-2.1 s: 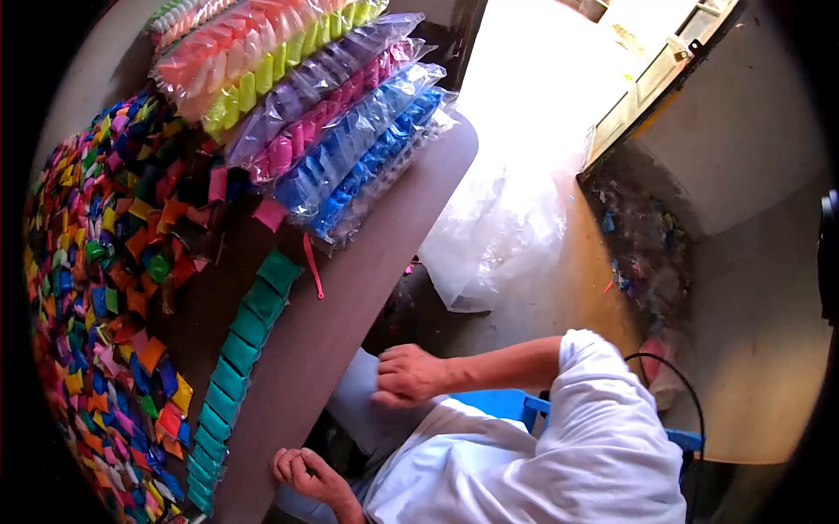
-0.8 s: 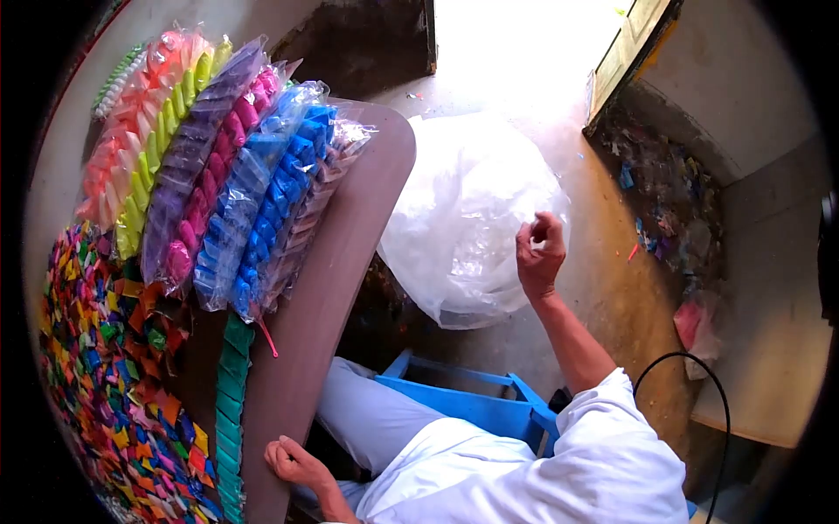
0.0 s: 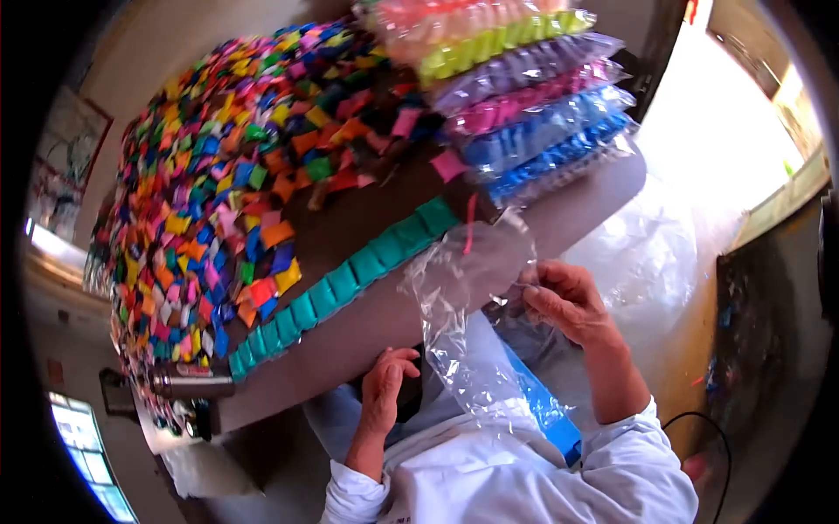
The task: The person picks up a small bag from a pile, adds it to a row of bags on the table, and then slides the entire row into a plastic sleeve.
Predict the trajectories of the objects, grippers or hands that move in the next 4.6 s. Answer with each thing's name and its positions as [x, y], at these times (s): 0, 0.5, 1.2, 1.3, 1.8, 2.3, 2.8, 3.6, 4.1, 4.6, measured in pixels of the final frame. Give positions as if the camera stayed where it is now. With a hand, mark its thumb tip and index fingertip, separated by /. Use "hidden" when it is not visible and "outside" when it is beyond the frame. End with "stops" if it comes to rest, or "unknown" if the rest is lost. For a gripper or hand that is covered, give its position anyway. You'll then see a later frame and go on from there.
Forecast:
clear plastic sleeve: [472, 314] [367, 353] [342, 384] [339, 374] [348, 338] [354, 353] [358, 336] [339, 338] [355, 328] [356, 332]
left hand: [396, 365]/[413, 373] [312, 379]/[331, 357] [302, 389]/[309, 374] [307, 387]/[316, 378] [301, 377]/[322, 368] [304, 377]/[330, 370] [308, 373]/[323, 366] [292, 371]/[309, 371] [302, 371]/[317, 368] [303, 371]/[314, 366]
right hand: [530, 290]/[518, 288] [390, 332]/[388, 328] [333, 365]/[329, 356] [330, 355]/[325, 343] [345, 397]/[331, 371] [341, 399]/[343, 390] [348, 399]/[332, 389] [355, 393]/[361, 372] [360, 367]/[362, 364] [331, 394]/[328, 385]

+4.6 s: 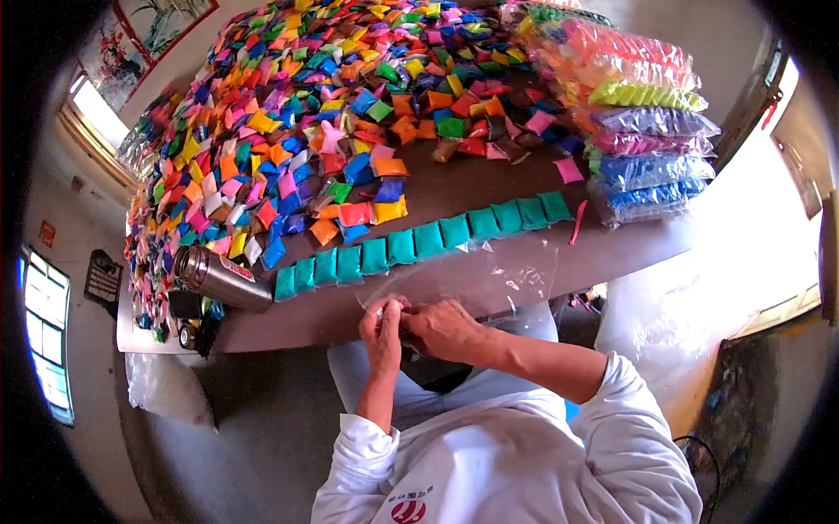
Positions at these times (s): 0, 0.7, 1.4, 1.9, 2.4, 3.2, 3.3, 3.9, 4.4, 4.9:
clear plastic sleeve: [465, 279] [485, 271] [451, 286] [472, 256] [456, 269] [455, 265] [452, 266] [452, 262] [445, 259] [443, 263]
pair of teal packets: [548, 210] [548, 210] [548, 210] [548, 210] [553, 206] [519, 214] [519, 215] [551, 219] [428, 293] [411, 305]
left hand: [392, 303]/[402, 302] [407, 306]/[410, 299] [395, 298]/[404, 298] [396, 294]/[405, 291] [377, 298]/[388, 298] [376, 298]/[387, 301] [377, 298]/[389, 302] [378, 296]/[388, 289] stops
right hand: [411, 335]/[410, 326] [457, 327]/[455, 315] [491, 286]/[493, 270] [445, 309]/[438, 296] [578, 206]/[571, 184] [537, 228]/[533, 197] [536, 231]/[531, 197] [563, 224]/[553, 219] [430, 304]/[439, 287] [405, 323]/[408, 291]

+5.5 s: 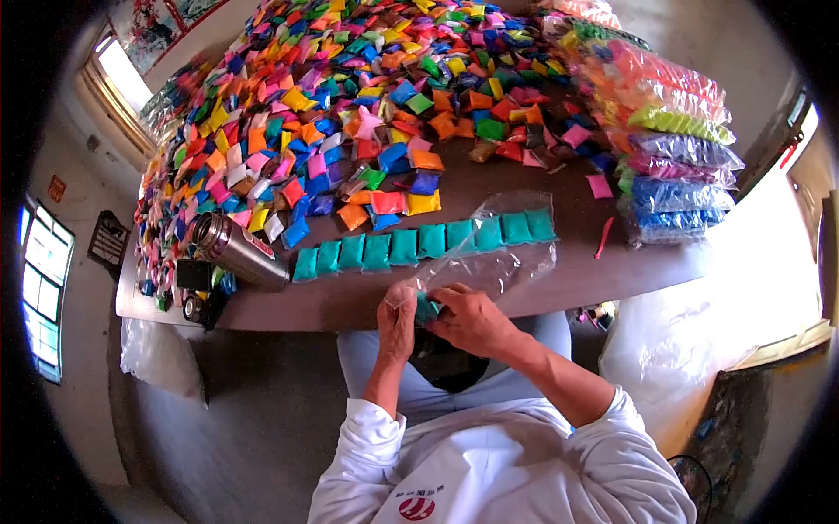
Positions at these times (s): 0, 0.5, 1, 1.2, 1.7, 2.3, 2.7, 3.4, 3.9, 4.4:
clear plastic sleeve: [478, 259] [489, 267] [491, 267] [491, 267] [491, 266] [492, 259] [490, 263] [488, 262] [484, 273] [480, 277]
pair of teal packets: [532, 227] [532, 227] [531, 227] [532, 223] [523, 215] [499, 278] [449, 299] [434, 305] [445, 304] [446, 305]
right hand: [432, 325]/[430, 294] [570, 232]/[570, 227] [545, 235]/[535, 209] [541, 219]/[537, 195] [529, 230]/[517, 207] [497, 291]/[493, 267] [443, 304]/[460, 281] [445, 304]/[450, 292] [507, 162]/[502, 153] [488, 241]/[479, 213]

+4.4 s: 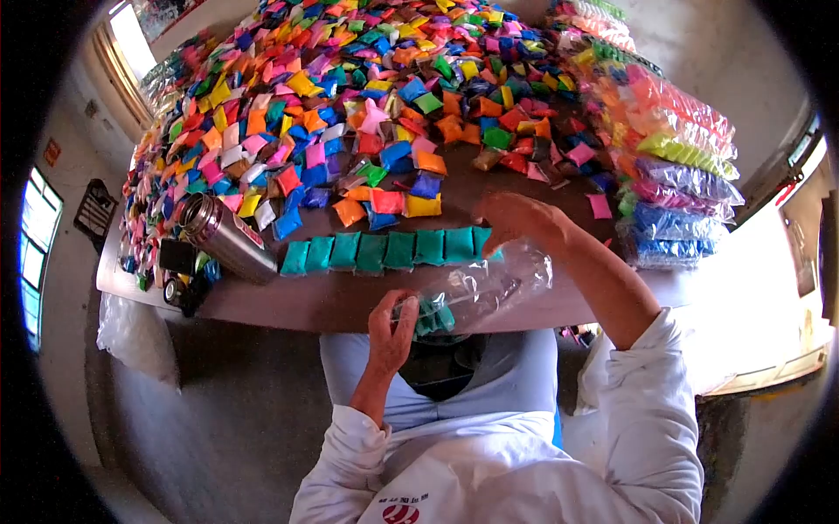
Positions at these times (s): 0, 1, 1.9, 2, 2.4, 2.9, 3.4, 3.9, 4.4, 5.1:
clear plastic sleeve: [478, 288] [482, 290] [487, 289] [485, 285] [494, 277] [490, 284] [486, 295] [482, 297] [474, 300] [481, 287]
pair of teal packets: [477, 244] [458, 245] [547, 216] [529, 275] [461, 308] [459, 313] [466, 310] stops
pair of teal packets: [419, 248] [419, 248] [419, 248] [419, 248] [419, 248] [419, 248] [419, 248] [416, 247] [392, 253] [502, 288]
right hand: [487, 251]/[480, 222] [461, 239]/[450, 214] [556, 244]/[526, 193] [541, 292]/[515, 258] [458, 309]/[476, 296] [459, 309]/[477, 306] [443, 204]/[449, 209] [435, 265]/[423, 232] [401, 276]/[402, 241] [503, 304]/[506, 297]

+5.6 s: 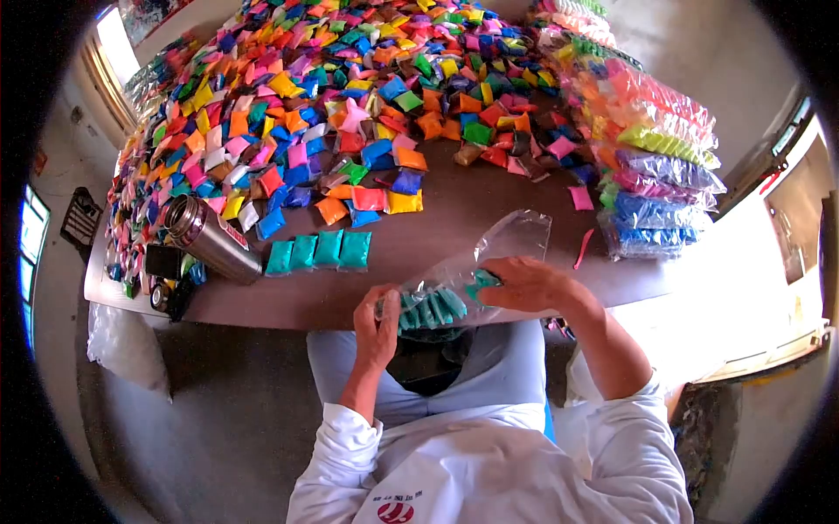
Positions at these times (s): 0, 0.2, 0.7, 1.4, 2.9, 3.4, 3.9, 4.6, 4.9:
clear plastic sleeve: [469, 275] [464, 278] [471, 280] [470, 281] [508, 255] [469, 291] [480, 279] stops
pair of teal packets: [481, 283] [464, 288] [471, 297] [472, 298] hidden [481, 295] [474, 295] stops
pair of teal packets: [346, 250] [346, 250] [346, 250] [346, 250] [324, 248] [347, 213] [521, 271] [498, 276] [493, 289]
right hand: [483, 300]/[483, 278] [463, 295]/[480, 286] [466, 292]/[481, 287] [479, 288]/[489, 282] [334, 253]/[320, 224] [352, 236]/[344, 184] [516, 283]/[519, 271] [503, 273]/[512, 266] [505, 285]/[516, 288]

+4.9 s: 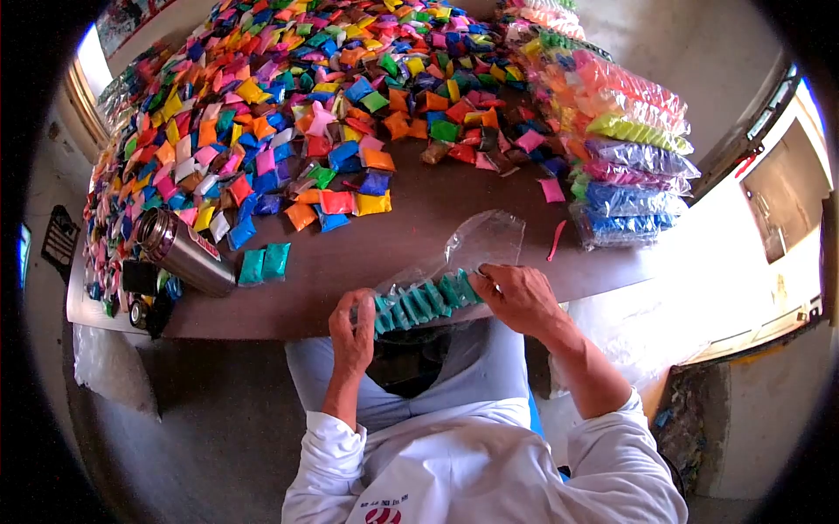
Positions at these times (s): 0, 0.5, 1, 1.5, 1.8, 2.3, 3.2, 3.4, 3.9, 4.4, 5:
clear plastic sleeve: [448, 279] [448, 281] [439, 289] [480, 251] [482, 254] [478, 269] [452, 276] stops
pair of teal packets: [264, 263] [264, 263] [264, 263] [255, 267] [259, 267] [244, 272] [495, 262] [487, 261] [485, 279] [487, 276] [480, 282]
left hand: [366, 298]/[372, 298] [369, 300]/[371, 298] [370, 302]/[370, 297] [371, 304]/[366, 298] [385, 312]/[375, 298] [398, 317]/[389, 296] [370, 299]/[372, 293] stops
right hand: [477, 281]/[489, 284] [476, 283]/[482, 284] [460, 221]/[454, 210] [269, 272]/[273, 252] [283, 278]/[274, 251] [254, 282]/[247, 254] [492, 279]/[497, 257] [482, 274]/[501, 254] [488, 263]/[501, 261] [489, 288]/[486, 257] [489, 272]/[481, 258]

